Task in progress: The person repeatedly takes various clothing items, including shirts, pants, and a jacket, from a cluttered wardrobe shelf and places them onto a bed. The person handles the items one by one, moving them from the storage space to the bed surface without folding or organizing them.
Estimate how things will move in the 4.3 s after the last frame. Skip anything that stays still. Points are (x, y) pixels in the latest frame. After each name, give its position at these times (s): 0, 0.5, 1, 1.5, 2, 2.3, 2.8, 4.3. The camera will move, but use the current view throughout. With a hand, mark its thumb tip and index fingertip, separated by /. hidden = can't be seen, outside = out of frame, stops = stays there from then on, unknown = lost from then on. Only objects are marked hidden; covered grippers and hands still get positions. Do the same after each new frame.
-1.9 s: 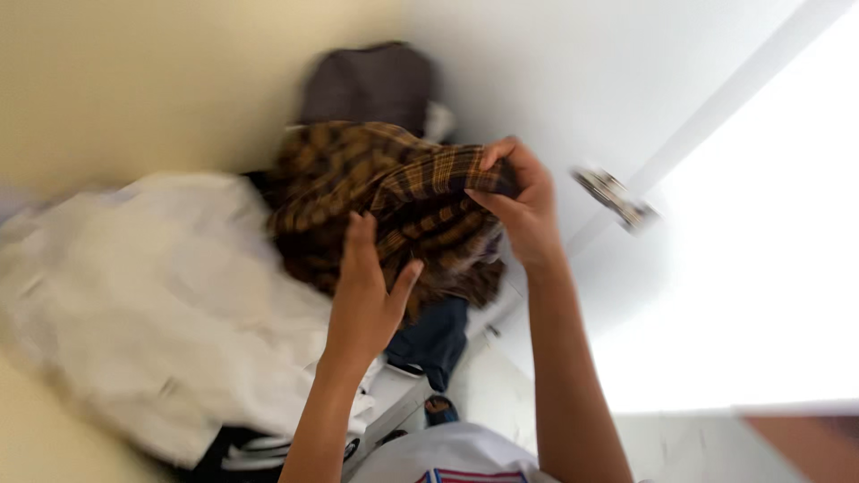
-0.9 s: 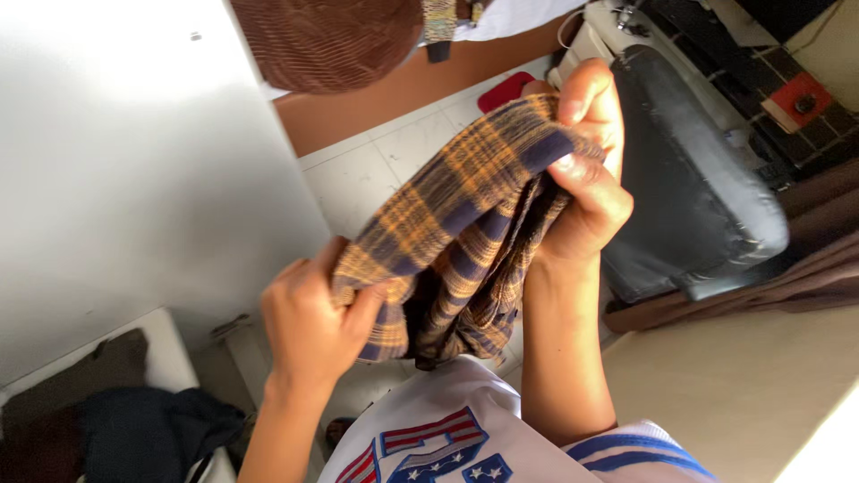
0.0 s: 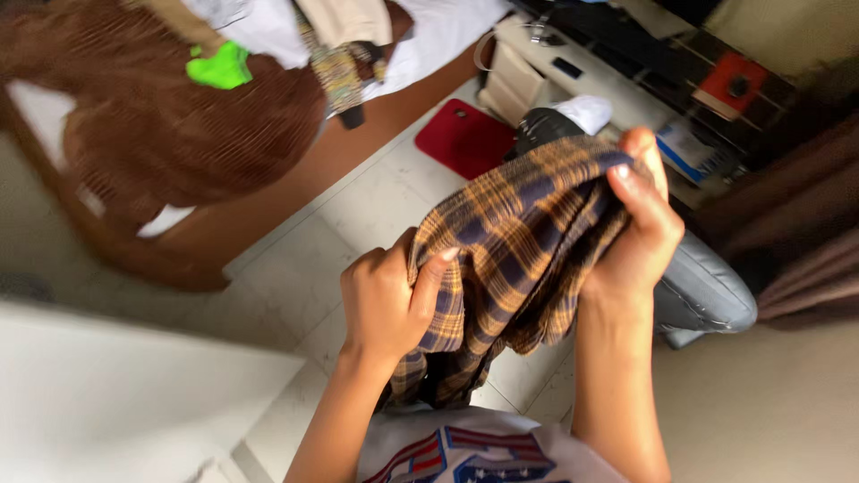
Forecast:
brown and navy plaid shirt: (510, 255) (474, 130) (444, 128) (338, 79) outside outside outside (296, 43)
left hand: (451, 247)/(433, 251) (423, 141)/(408, 146) (405, 115)/(386, 118) outside outside outside outside (378, 115)/(358, 107)
right hand: (622, 165)/(629, 154) (553, 49)/(563, 45) (509, 48)/(521, 44) (383, 131)/(374, 127) outside outside outside (348, 88)/(362, 83)

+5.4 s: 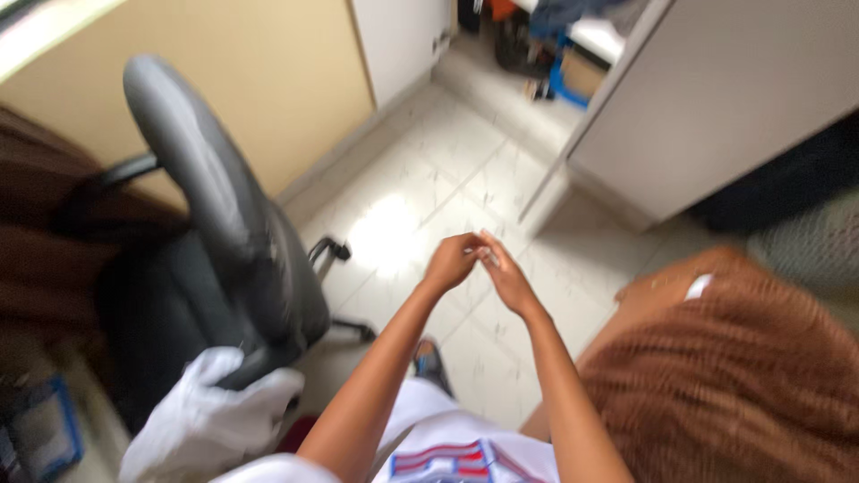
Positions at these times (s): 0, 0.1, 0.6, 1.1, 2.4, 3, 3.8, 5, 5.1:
left hand: (479, 249)/(485, 241) (464, 207)/(468, 202) outside outside outside outside outside outside/(451, 29) outside/(461, 39)
right hand: (479, 255)/(479, 236) (467, 225)/(468, 206) (477, 9)/outside outside outside outside outside outside outside

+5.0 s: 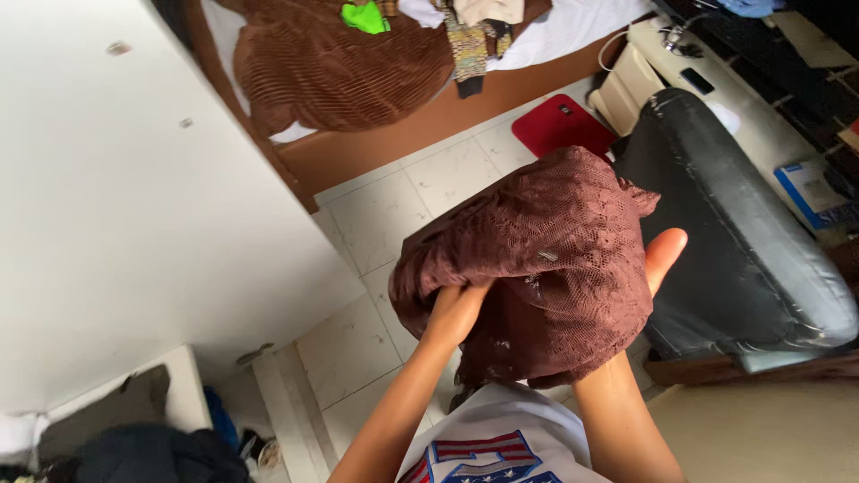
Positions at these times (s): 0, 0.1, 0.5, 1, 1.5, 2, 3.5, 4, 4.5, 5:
maroon lace garment: (537, 268) (553, 255) (651, 173) (766, 136) (655, 114) (581, 12) outside outside hidden hidden
left hand: (486, 270)/(487, 261) (485, 229)/(491, 224) (539, 86)/(562, 60) (624, 193)/(628, 188) (577, 90)/(581, 89) outside outside outside outside (667, 27)/(669, 23)
right hand: (691, 242)/(603, 189) (706, 232)/(623, 181) (741, 171)/(670, 132) (813, 92)/(764, 62) (714, 77)/(702, 74) (621, 86)/(618, 80) outside outside outside outside/(608, 3)

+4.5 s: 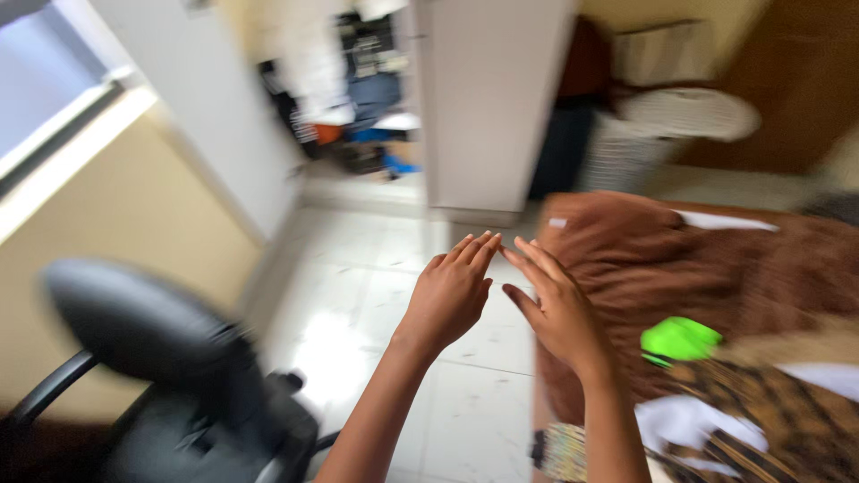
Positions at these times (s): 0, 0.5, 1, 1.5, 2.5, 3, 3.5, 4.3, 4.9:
cream-white knit garment: (311, 54) (311, 54) (311, 54) (311, 54) (311, 54) (311, 54) (311, 54) (323, 65) (397, 95)
left hand: (487, 281)/(495, 237) (258, 226)/(253, 192) (269, 72)/(260, 44) (252, 9)/outside outside outside outside outside outside
right hand: (503, 290)/(505, 249) (301, 224)/(303, 189) (316, 59)/(316, 36) (295, 11)/outside outside outside outside outside (347, 11)/(356, 11)

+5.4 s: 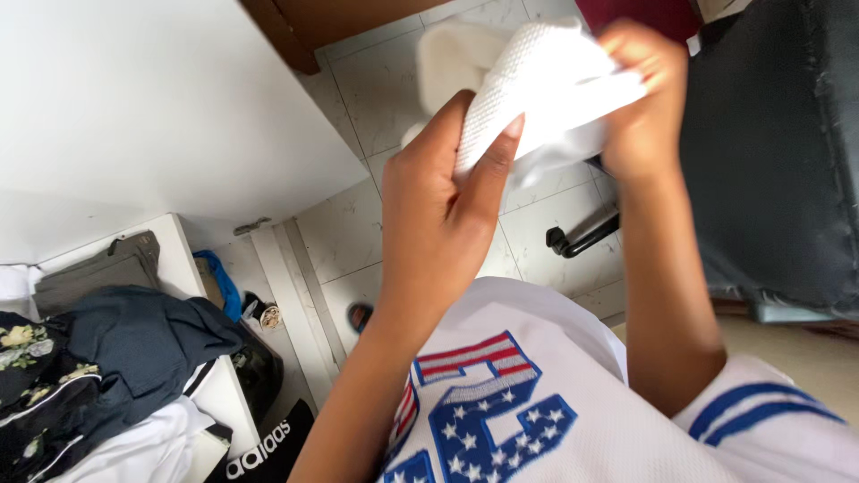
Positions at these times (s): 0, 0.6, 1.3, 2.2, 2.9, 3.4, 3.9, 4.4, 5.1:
cream-white knit garment: (537, 101) (666, 117) (724, 120) outside outside outside outside hidden hidden
left hand: (513, 135)/(505, 145) (677, 28)/(627, 55) (696, 59)/(705, 24) outside outside outside outside outside outside
right hand: (590, 56)/(585, 81) (828, 12)/(798, 18) (858, 122)/outside outside outside outside outside outside outside

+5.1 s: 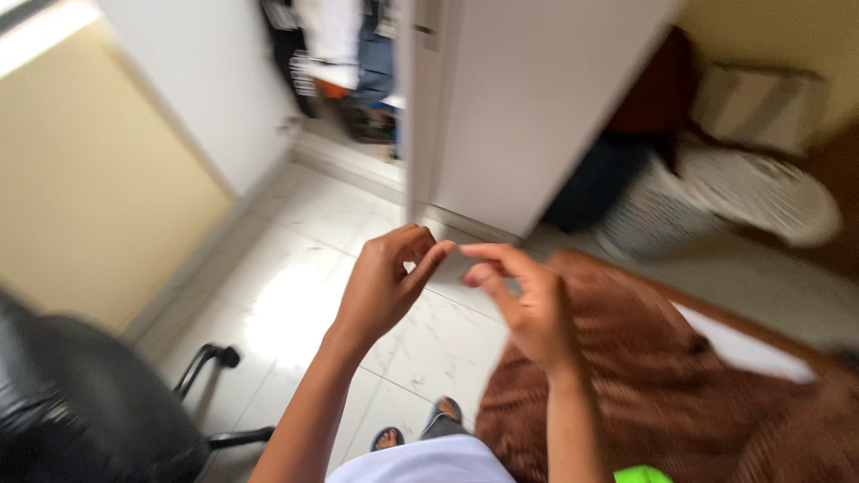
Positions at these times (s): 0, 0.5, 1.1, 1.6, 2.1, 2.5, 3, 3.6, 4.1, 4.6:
left hand: (452, 248)/(430, 260) (299, 213)/(293, 235) (105, 71)/(121, 110) outside/(14, 10) outside outside outside outside outside outside
right hand: (476, 269)/(466, 255) (394, 204)/(384, 198) (226, 83)/(220, 81) outside outside outside outside outside outside outside

